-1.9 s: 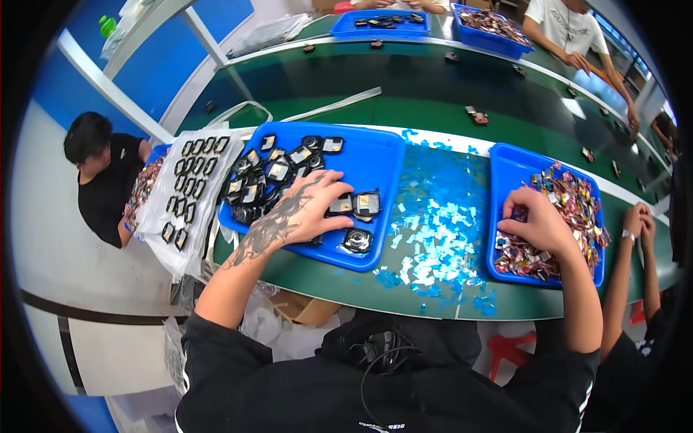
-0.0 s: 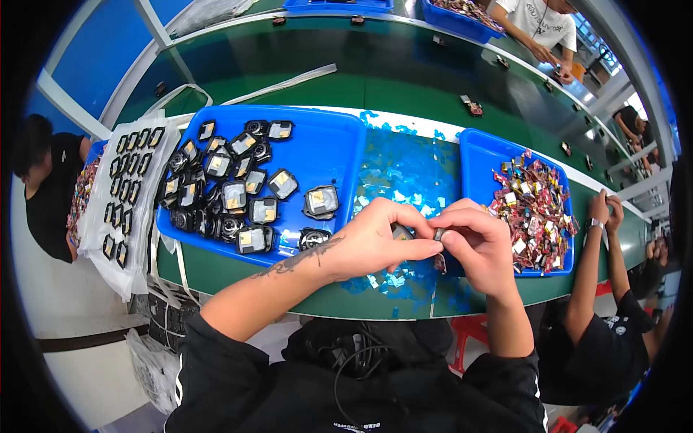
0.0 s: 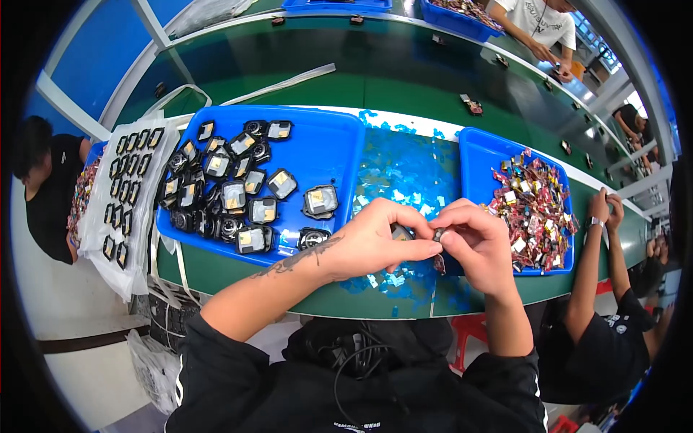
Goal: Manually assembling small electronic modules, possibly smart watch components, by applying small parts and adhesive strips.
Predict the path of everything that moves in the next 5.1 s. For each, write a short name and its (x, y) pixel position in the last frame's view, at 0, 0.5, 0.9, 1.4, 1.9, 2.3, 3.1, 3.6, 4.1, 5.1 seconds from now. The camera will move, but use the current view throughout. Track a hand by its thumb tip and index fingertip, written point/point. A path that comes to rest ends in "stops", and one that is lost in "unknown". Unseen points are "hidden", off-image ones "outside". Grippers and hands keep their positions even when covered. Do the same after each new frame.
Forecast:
black smartwatch case: (402, 233) (413, 201) (449, 210) (456, 206) (457, 209) (458, 215) (453, 222) (454, 237) (458, 239) (433, 99)
red circuit board with battery: (440, 258) (427, 258) (441, 239) (448, 237) (448, 242) (447, 244) (466, 241) (457, 255) (463, 247) (431, 109)
left hand: (435, 248)/(429, 250) (411, 206)/(401, 168) (417, 219)/(427, 194) (423, 226)/(432, 194) (424, 232)/(433, 199) (423, 232)/(432, 201) (426, 245)/(448, 230) (430, 254)/(441, 246) (431, 254)/(448, 224) (325, 206)/(323, 182)
right hand: (443, 236)/(437, 215) (432, 254)/(433, 244) (427, 233)/(428, 223) (439, 222)/(441, 207) (437, 226)/(442, 221) (436, 231)/(459, 227) (454, 248)/(456, 236) (454, 256)/(463, 253) (447, 251)/(471, 232) (426, 112)/(436, 100)

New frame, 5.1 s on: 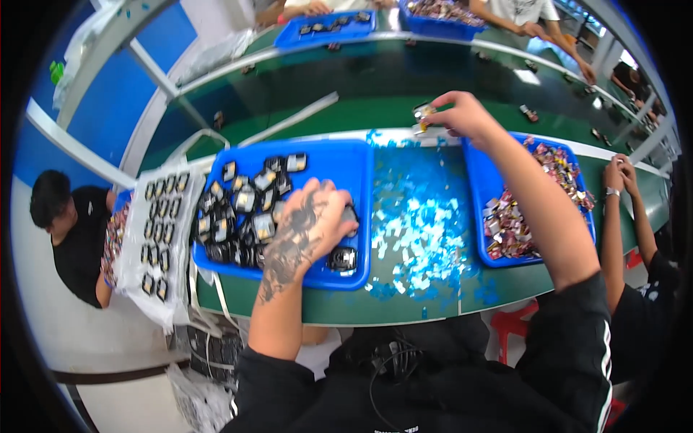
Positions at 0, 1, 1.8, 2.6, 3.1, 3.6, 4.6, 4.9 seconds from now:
black smartwatch case: (422, 114) (511, 130) stops
red circuit board with battery: (422, 122) (515, 131) stops
black smartwatch case: (349, 220) (416, 216) (429, 224) (418, 231) (408, 203) (408, 203) (434, 213) (443, 213)
red circuit board with battery: hidden hidden (451, 257) (427, 250) (437, 253) (438, 254) (448, 254) (447, 234)
left hand: (348, 225)/(343, 204) (416, 215)/(421, 189) (453, 250)/(455, 234) (436, 234)/(448, 227) (411, 199)/(407, 185) (411, 196)/(409, 187) (431, 215)/(431, 201) (437, 222)/(439, 204)
right hand: (426, 123)/(433, 110) (514, 155)/(517, 150) (465, 227)/(471, 221) (453, 238)/(449, 230) (473, 250)/(470, 239) (467, 250)/(466, 238) (455, 251)/(454, 239) (453, 226)/(450, 208)

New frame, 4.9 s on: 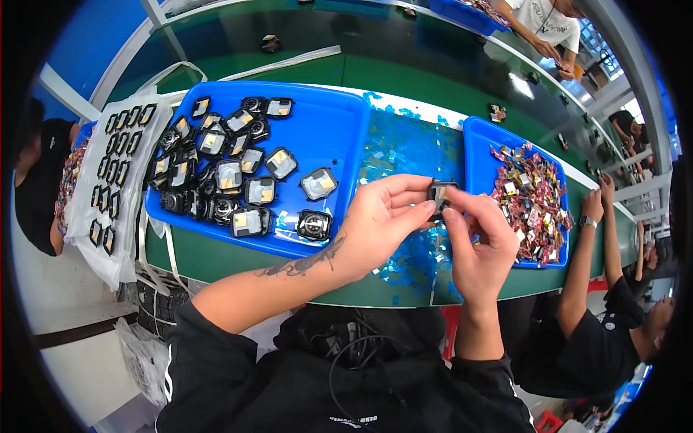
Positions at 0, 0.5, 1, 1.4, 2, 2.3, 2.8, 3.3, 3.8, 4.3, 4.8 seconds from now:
black smartwatch case: (442, 197) (448, 199) (456, 208) (448, 203) (434, 227) (439, 215) (437, 215) (438, 210) (441, 199) (437, 84) (440, 87)
red circuit board with battery: (440, 220) (437, 230) (442, 242) (450, 220) (442, 241) (446, 223) (446, 219) (447, 211) (450, 198) (436, 76) (441, 82)
left hand: (432, 205)/(434, 185) (433, 218)/(439, 194) (434, 223)/(441, 195) (423, 209)/(443, 192) (426, 247)/(437, 234) (435, 235)/(446, 215) (436, 230)/(451, 200) (436, 229)/(443, 194) (435, 216)/(440, 176) (328, 185)/(324, 157) (334, 154)/(329, 142)
right hand: (447, 213)/(450, 193) (449, 213)/(453, 207) (449, 215)/(476, 199) (455, 240)/(465, 226) (457, 246)/(466, 238) (450, 232)/(472, 209) (446, 224)/(469, 202) (439, 226)/(464, 201) (443, 215)/(461, 183) (432, 87)/(445, 74) (442, 89)/(448, 85)

